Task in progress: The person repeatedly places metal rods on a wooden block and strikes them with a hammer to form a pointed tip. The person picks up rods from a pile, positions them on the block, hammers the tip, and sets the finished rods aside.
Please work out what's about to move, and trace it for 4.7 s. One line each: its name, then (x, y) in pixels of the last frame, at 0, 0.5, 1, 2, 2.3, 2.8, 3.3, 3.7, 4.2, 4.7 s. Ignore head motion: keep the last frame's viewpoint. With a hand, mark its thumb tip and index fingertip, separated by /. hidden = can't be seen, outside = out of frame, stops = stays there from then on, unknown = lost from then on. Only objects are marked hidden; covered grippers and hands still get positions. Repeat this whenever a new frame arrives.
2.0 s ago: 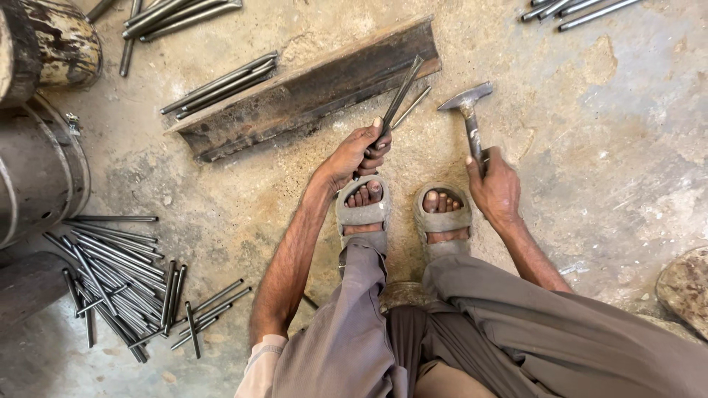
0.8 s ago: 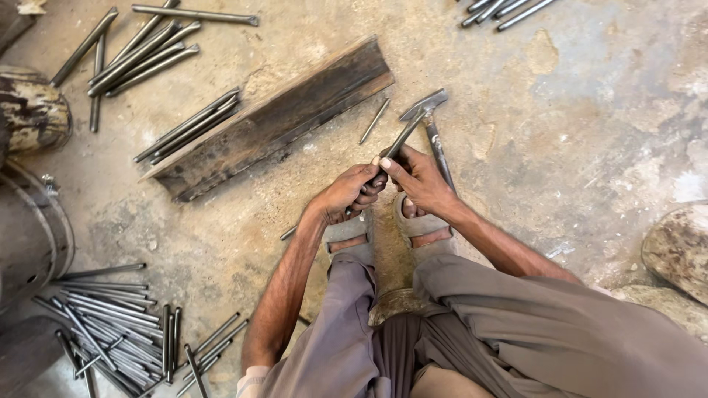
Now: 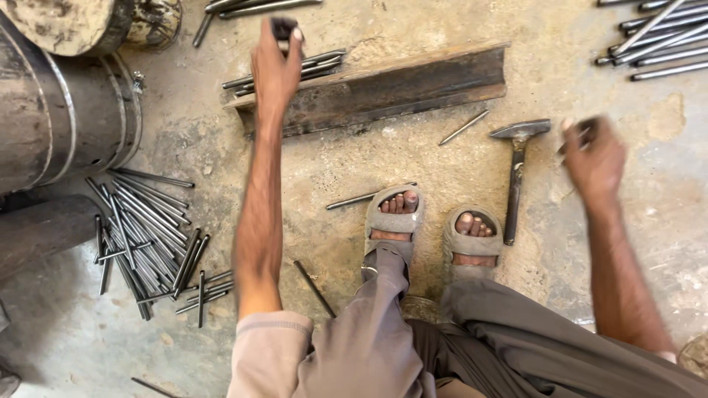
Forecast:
metal hammer: (517, 171) (519, 171) (519, 169) (540, 179) stops
short pointed steel punch: (465, 126) (465, 126) (465, 126) (465, 126) (463, 135) (468, 156) (444, 69) (466, 72) (460, 68) (470, 76)
right hand: (569, 120)/(579, 126) (512, 204)/(534, 201) (511, 203)/(533, 201) (476, 133)/(475, 127) (475, 130)/(478, 122) (473, 152)/(480, 148) (465, 114)/(483, 96) (466, 111)/(481, 94) (466, 109)/(481, 85) (504, 157)/(517, 149)

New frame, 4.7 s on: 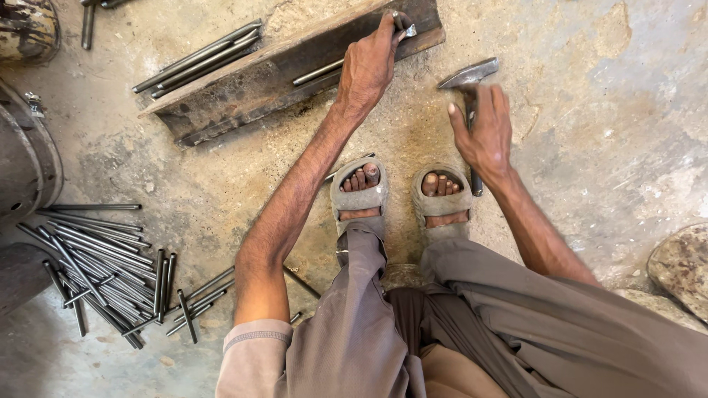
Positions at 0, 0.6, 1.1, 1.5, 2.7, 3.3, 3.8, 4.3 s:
metal hammer: (471, 113) (475, 117) (497, 123) (485, 127) (462, 71) (367, 120) (391, 87) (452, 85)
left hand: (397, 35)/(393, 19) (394, 39)/(396, 21) (396, 38)/(393, 12) (402, 30)/(393, 4) (400, 27)/(405, 3) (397, 27)/outside (394, 29)/outside (398, 21)/outside
right hand: (455, 103)/(466, 92) (467, 159)/(485, 151) (492, 152)/(488, 162) (488, 153)/(482, 167) (530, 68)/(522, 93) (506, 80)/(509, 100) (508, 83)/(511, 97) (529, 58)/(523, 61)

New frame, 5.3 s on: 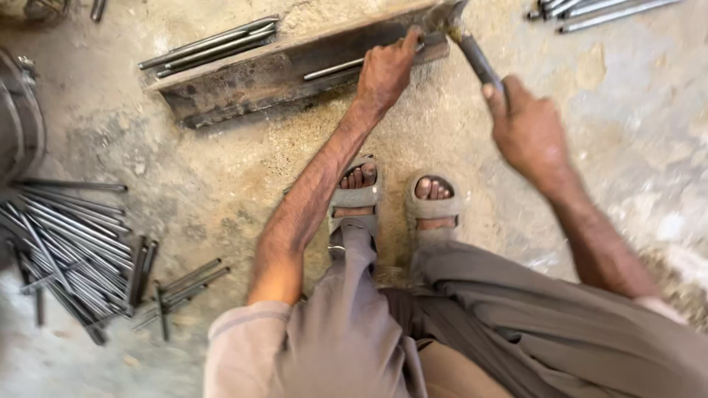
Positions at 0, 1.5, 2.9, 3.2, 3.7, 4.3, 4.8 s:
metal hammer: (473, 55) (457, 116) (456, 88) (508, 75) (431, 83) (468, 81) (449, 82)
steel rod with flattened tip: (364, 62) (360, 65) (372, 87) (370, 90) (370, 89) (374, 95) (372, 90)
left hand: (399, 45)/(418, 21) (352, 75)/(345, 53) (363, 96)/(360, 103) (361, 100)/(360, 104) (365, 99)/(361, 108) (367, 109)/(360, 99) (369, 100)/(363, 98)
right hand: (503, 94)/(515, 100) (466, 147)/(463, 166) (469, 112)/(465, 111) (480, 109)/(470, 109) (449, 112)/(457, 119) (473, 115)/(467, 131) (463, 115)/(465, 126)

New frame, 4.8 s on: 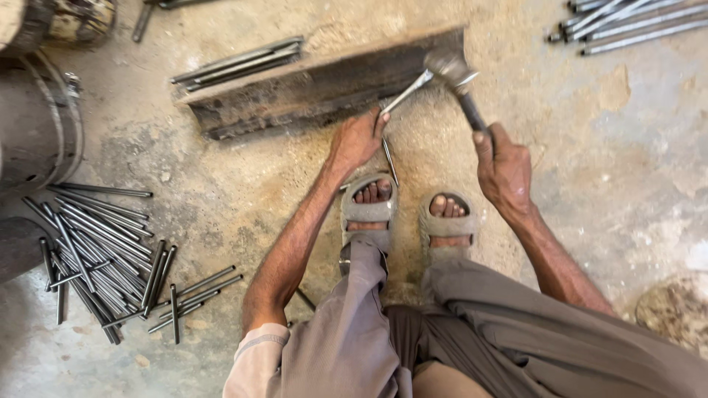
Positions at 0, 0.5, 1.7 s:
metal hammer: (467, 103) (485, 118) (483, 143)
steel rod with flattened tip: (389, 108) (392, 106) (435, 141)
left hand: (387, 118)/(381, 116) (387, 117)/(380, 119) (409, 149)/(404, 176)
right hand: (480, 135)/(482, 146) (481, 136)/(484, 133) (432, 152)/(422, 149)

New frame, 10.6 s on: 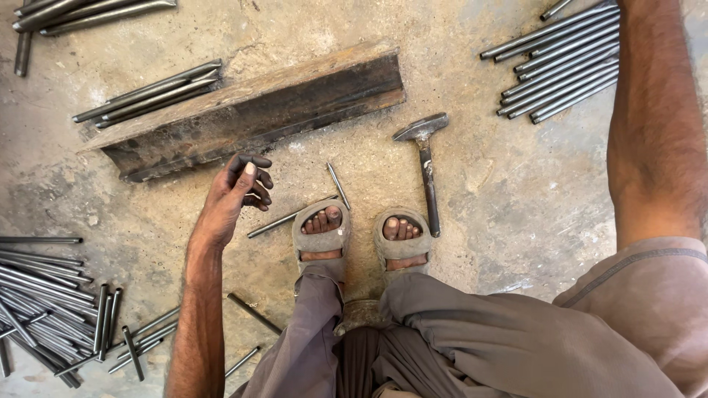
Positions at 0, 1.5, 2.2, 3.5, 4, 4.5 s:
left hand: (252, 168)/(266, 168) (257, 156)/(274, 155) (249, 159)/(265, 158) stops

